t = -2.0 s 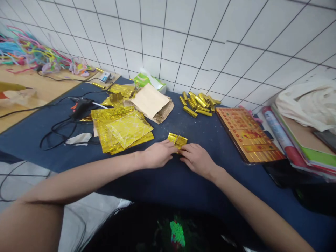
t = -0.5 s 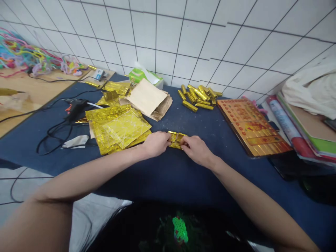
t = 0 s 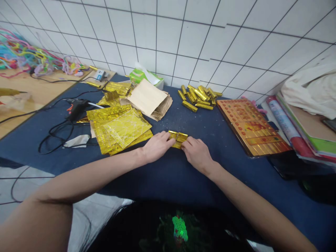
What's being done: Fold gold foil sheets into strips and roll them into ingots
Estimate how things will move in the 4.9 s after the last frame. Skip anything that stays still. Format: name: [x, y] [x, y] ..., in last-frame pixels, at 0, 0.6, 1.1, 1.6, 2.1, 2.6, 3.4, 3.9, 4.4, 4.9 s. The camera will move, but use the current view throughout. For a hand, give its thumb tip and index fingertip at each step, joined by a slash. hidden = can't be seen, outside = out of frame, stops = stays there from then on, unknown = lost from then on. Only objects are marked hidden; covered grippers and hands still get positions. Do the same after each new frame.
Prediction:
folded gold foil strip: [177, 139] [177, 139] [178, 137] [177, 138] [177, 137] [177, 138] [180, 137] [181, 137] [175, 153] [177, 152]
left hand: [169, 143]/[171, 143] [166, 148]/[169, 148] [170, 139]/[175, 139] [171, 136]/[171, 136] [171, 134]/[172, 133] [170, 134]/[171, 136] [170, 133]/[171, 137] [174, 133]/[174, 137] [178, 147]/[176, 152] [176, 145]/[175, 148]
right hand: [183, 146]/[183, 148] [183, 148]/[180, 149] [185, 138]/[179, 138] [186, 135]/[181, 136] [187, 134]/[180, 135] [186, 135]/[181, 136] [189, 134]/[186, 132] [191, 135]/[189, 138] [184, 145]/[183, 149] [184, 142]/[184, 145]

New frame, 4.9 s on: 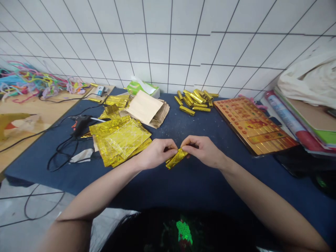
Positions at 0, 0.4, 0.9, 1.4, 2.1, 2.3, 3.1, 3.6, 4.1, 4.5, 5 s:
folded gold foil strip: [177, 158] [179, 155] [181, 153] [180, 147] [188, 134] [187, 136] [185, 141] [185, 142] [184, 143] [184, 146] [183, 142]
left hand: [176, 151]/[175, 155] [176, 149]/[176, 153] [183, 154]/[178, 154] [177, 142]/[179, 147] [191, 131]/[184, 133] [191, 136]/[185, 137] [188, 125]/[184, 136] [189, 130]/[183, 136] [190, 131]/[184, 137] [191, 136]/[186, 141] [188, 130]/[184, 136]
right hand: [182, 148]/[183, 151] [181, 143]/[183, 146] [184, 141]/[184, 144] [183, 143]/[181, 144] [194, 134]/[192, 137] [190, 137]/[191, 145] [187, 141]/[190, 151] [188, 139]/[191, 151] [185, 142]/[192, 153] [185, 141]/[190, 153] [180, 142]/[184, 153]

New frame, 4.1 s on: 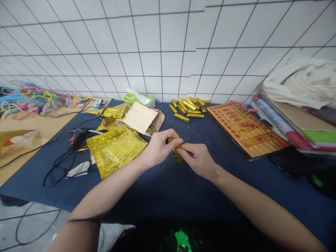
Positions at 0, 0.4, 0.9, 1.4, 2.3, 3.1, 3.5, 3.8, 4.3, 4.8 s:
folded gold foil strip: [177, 150] [178, 153] [177, 150] [174, 146] [180, 139] [181, 136] [181, 138] [179, 141] [176, 149] [174, 148]
left hand: [182, 139]/[177, 145] [184, 144]/[179, 149] [181, 139]/[177, 144] [176, 132]/[173, 137] [176, 128]/[173, 130] [174, 130]/[176, 124] [181, 134]/[173, 139] [174, 128]/[168, 141] [178, 133]/[165, 142] [175, 131]/[163, 140]
right hand: [178, 149]/[186, 160] [179, 149]/[184, 161] [174, 150]/[179, 160] [174, 152]/[179, 163] [182, 143]/[180, 141] [181, 140]/[185, 152] [182, 142]/[184, 154] [180, 145]/[180, 157] [180, 143]/[181, 154] [176, 148]/[180, 162]

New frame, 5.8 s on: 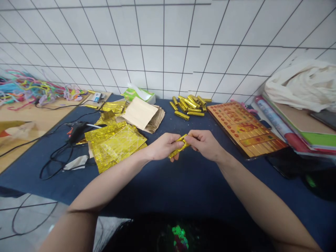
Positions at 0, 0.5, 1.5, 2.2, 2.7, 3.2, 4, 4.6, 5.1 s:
folded gold foil strip: [179, 146] [178, 144] [179, 141] [178, 140] [176, 142] [176, 141] [171, 143] [170, 141] [173, 145]
left hand: [189, 143]/[181, 150] [185, 138]/[181, 147] [181, 146]/[174, 146] [179, 131]/[172, 137] [177, 130]/[171, 139] [173, 127]/[170, 136] [171, 135]/[167, 137] [176, 159]/[177, 144] [173, 159]/[170, 142]
right hand: [184, 138]/[192, 146] [184, 137]/[189, 148] [186, 135]/[192, 146] [180, 140]/[186, 151] [175, 145]/[177, 155] [175, 144]/[178, 156] [168, 169]/[169, 147] [170, 176]/[172, 151] [178, 164]/[174, 149]

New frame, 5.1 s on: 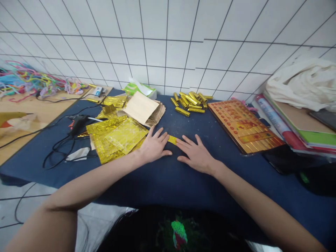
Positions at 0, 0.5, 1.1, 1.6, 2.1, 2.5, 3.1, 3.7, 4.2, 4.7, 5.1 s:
left hand: [173, 153]/[170, 137] [172, 160]/[172, 142] [169, 143]/[169, 141] [168, 142]/[171, 140] [171, 144]/[171, 140] [168, 142]/[172, 139] [173, 160]/[172, 144] [174, 160]/[170, 142] [168, 145]/[170, 135] [166, 144]/[169, 142] [165, 142]/[168, 142]
right hand: [177, 158]/[174, 144] [182, 157]/[177, 144] [182, 153]/[175, 146] [182, 153]/[176, 146] [181, 153]/[175, 144] [181, 153]/[175, 144] [180, 155]/[174, 146] [174, 161]/[174, 143] [178, 144]/[175, 142] [179, 135]/[176, 136] [178, 142]/[178, 143]

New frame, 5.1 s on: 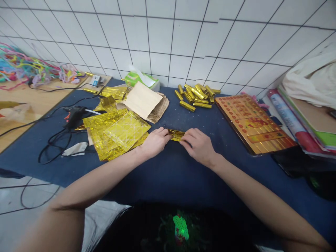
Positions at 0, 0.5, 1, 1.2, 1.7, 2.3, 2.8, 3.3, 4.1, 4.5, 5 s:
folded gold foil strip: [176, 135] [176, 134] [175, 135] [175, 135] [175, 136] [173, 141] [173, 141] [173, 143] [176, 141] [173, 142] [171, 141]
left hand: [168, 139]/[171, 138] [168, 137]/[169, 138] [168, 135]/[168, 136] [169, 135]/[166, 136] [167, 135]/[165, 135] [168, 144]/[169, 137] [169, 146]/[167, 141] [168, 146]/[169, 142] [173, 140]/[174, 138] [173, 138]/[168, 140] [165, 134]/[166, 138]
right hand: [182, 140]/[181, 140] [181, 139]/[180, 140] [183, 137]/[181, 138] [183, 137]/[181, 139] [179, 144]/[179, 144] [165, 161]/[170, 153] [168, 132]/[167, 131] [171, 135]/[169, 136] [178, 137]/[180, 141] [177, 138]/[180, 143] [176, 137]/[174, 138]

